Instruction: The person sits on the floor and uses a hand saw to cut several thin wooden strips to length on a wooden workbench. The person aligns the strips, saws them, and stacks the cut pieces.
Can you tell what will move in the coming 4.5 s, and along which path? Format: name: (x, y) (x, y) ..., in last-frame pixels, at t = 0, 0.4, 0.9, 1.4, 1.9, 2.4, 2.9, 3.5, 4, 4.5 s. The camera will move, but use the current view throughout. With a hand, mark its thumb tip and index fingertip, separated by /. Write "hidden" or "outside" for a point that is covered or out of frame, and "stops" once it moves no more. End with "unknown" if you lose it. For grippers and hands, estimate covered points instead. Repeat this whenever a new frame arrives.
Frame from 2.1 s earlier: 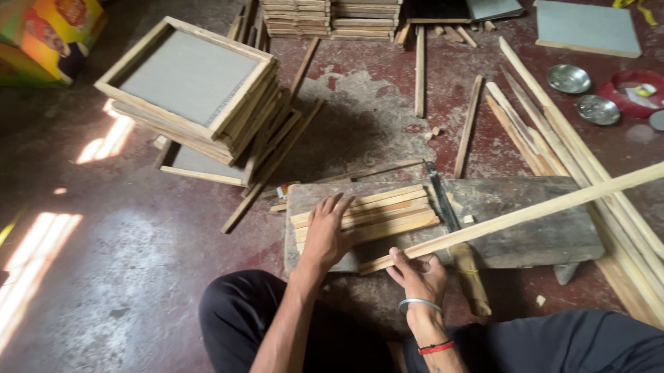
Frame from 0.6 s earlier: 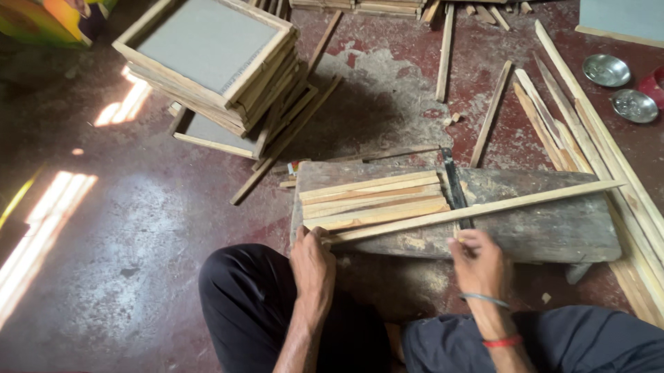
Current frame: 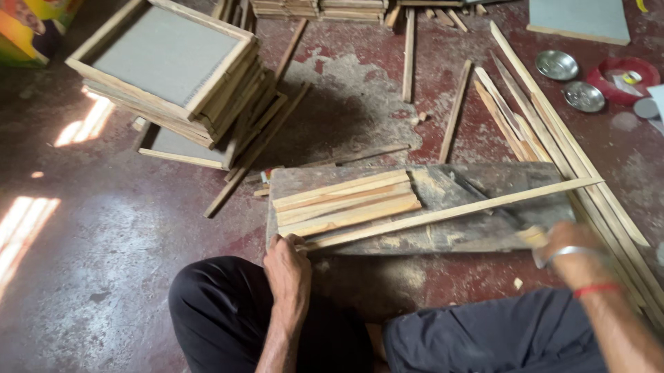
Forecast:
long thin wooden strip: (449, 213) (429, 217) (443, 257) (431, 250) (412, 221) (418, 209) (416, 208) (420, 207) (422, 206) (429, 206)
hand saw with wooden handle: (510, 219) (607, 256) (619, 295) hidden hidden hidden hidden hidden hidden hidden
left hand: (297, 249)/(299, 241) (294, 252)/(295, 244) (293, 257)/(298, 249) (290, 259)/(294, 250) (277, 267)/(259, 240) (269, 250)/(243, 232) (270, 250)/(241, 231) (270, 247)/(241, 229) (270, 250)/(242, 230) (274, 252)/(242, 226)
right hand: (536, 259)/(548, 250) (615, 256)/(621, 249) (597, 280)/(602, 257) (552, 254)/(550, 238) (524, 201)/(521, 189) (414, 222)/(413, 201) (416, 219)/(413, 199) (414, 220)/(415, 200) stops

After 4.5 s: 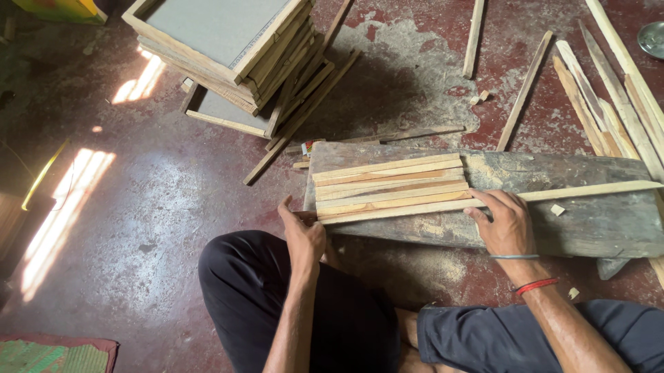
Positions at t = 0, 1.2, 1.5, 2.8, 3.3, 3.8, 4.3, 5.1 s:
long thin wooden strip: (490, 201) (480, 202) (475, 201) (485, 202) (490, 209) (477, 206) (478, 205) (476, 195)
left hand: (315, 227)/(287, 197) (319, 222)/(292, 198) (317, 225)/(294, 198) (430, 226)/(437, 196) (435, 227)/(443, 202) (426, 222)/(432, 200) (428, 223)/(434, 200) (425, 219)/(429, 197)
right hand: (464, 213)/(471, 191) (467, 211)/(465, 194) (471, 211)/(460, 197) (472, 214)/(463, 198) (489, 218)/(473, 205) (476, 206)/(458, 196) (467, 219)/(460, 203) (462, 208)/(453, 194)

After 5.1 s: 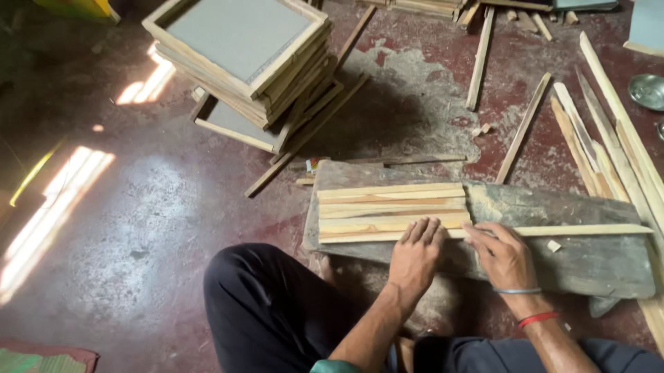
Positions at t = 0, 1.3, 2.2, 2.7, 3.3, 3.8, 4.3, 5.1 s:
long thin wooden strip: (483, 232) (473, 237) (473, 234) (474, 225) (477, 229) (481, 230) (478, 230) (465, 226)
hand saw with wooden handle: hidden hidden (536, 289) (464, 253) (466, 257) (472, 256) (475, 259) (484, 259)
right hand: (468, 243)/(461, 228) (470, 320)/(469, 303) (537, 321)/(536, 312) (461, 278)/(477, 259) (461, 282)/(475, 273) (462, 282)/(478, 271) (462, 282)/(480, 270) (477, 278)/(498, 249)

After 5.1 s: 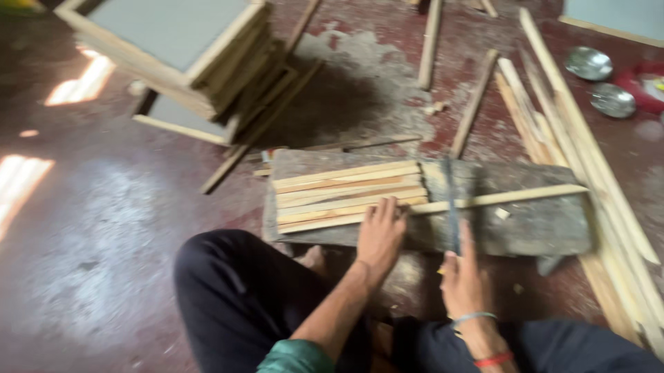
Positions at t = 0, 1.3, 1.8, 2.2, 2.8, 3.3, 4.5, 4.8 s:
long thin wooden strip: (433, 207) (428, 201) (426, 200) (429, 201) (424, 200) (424, 218) (459, 195) (421, 197)
hand saw with wooden handle: (455, 236) (430, 207) (433, 205) (442, 224) (500, 311) (465, 231) (461, 187) (422, 188)
bunch of short wooden strips: (350, 192) (350, 192) (350, 192) (350, 192) (350, 192) (350, 192) (364, 214) (365, 218)
left hand: (395, 228)/(402, 207) (391, 219)/(398, 198) (397, 219)/(400, 200) (404, 220)/(405, 206) (400, 221)/(402, 207) (388, 241)/(394, 219) (398, 227)/(343, 220) (399, 234)/(336, 221)
right hand: (449, 256)/(466, 225) (426, 247)/(438, 206) (430, 245)/(440, 203) (442, 275)/(453, 231) (484, 337)/(511, 302) (449, 236)/(463, 215) (457, 205)/(465, 194) (421, 204)/(429, 193)

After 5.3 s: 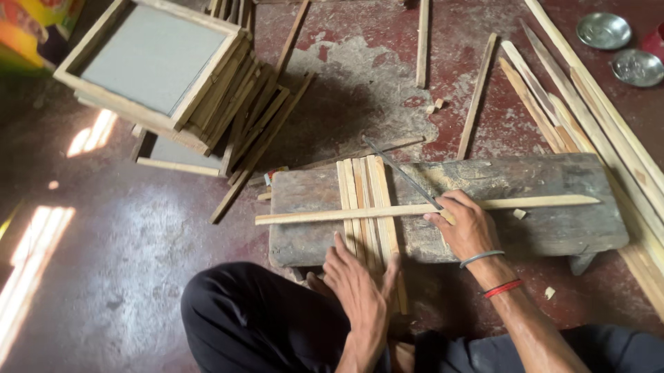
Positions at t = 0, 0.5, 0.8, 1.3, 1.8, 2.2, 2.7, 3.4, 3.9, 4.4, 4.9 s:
long thin wooden strip: (427, 209) (417, 199) (408, 197) (405, 197) (406, 197) (404, 196) (405, 197) (408, 204) stops
hand saw with wooden handle: (427, 199) (439, 202) (456, 220) (419, 219) (415, 216) (413, 214) (416, 218) (417, 225) (412, 203) (418, 225) (418, 227)
bunch of short wooden strips: (370, 231) (361, 219) stops
left hand: (398, 254)/(334, 234) (394, 214)/(394, 195) (383, 207)/(389, 190) (393, 204)/(390, 189) (395, 202)/(391, 192) (391, 204)/(388, 189) (391, 208)/(388, 189) (385, 204)/(389, 189) (389, 215)/(390, 193) (388, 214)/(390, 192) (391, 211)/(392, 198)
right hand: (423, 216)/(435, 201) (421, 209)/(433, 194) (428, 247)/(436, 222) (415, 247)/(425, 227) (409, 243)/(421, 230) (406, 247)/(420, 238) (408, 242)/(421, 237) (409, 246)/(424, 227) (405, 234)/(415, 217) (410, 255)/(421, 234) (408, 258)/(422, 238)

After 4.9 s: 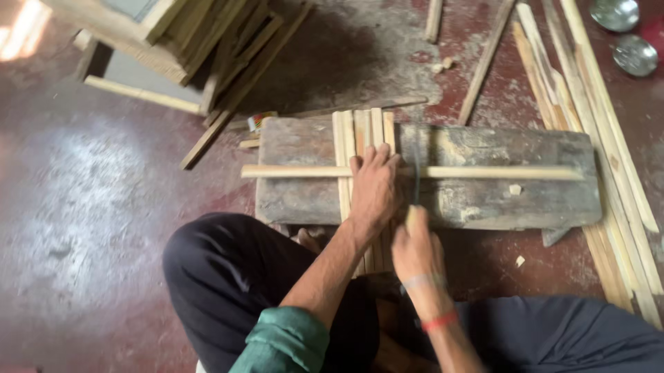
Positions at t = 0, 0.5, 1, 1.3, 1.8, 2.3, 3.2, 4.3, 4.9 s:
long thin wooden strip: (412, 172) (410, 159) (413, 168) (415, 174) (421, 168) (411, 165) (429, 177) stops
hand saw with wooden handle: (417, 197) (419, 165) (422, 192) (421, 210) (423, 171) (424, 208) (432, 221) (429, 194) (431, 216)
left hand: (394, 178)/(396, 164) (400, 180)/(397, 161) (388, 175)/(395, 147) (385, 174)/(396, 144) (398, 188)/(402, 171) (390, 175)/(396, 152) (416, 165)/(409, 157) (415, 166)/(400, 166) (416, 161)/(396, 165)
right hand: (404, 228)/(419, 209) (409, 201)/(422, 188) (411, 216)/(424, 200) (408, 226)/(417, 208) (412, 218)/(425, 204) (417, 235)/(427, 236) (424, 244)/(433, 244) (420, 219)/(423, 213) (424, 209)/(428, 197)

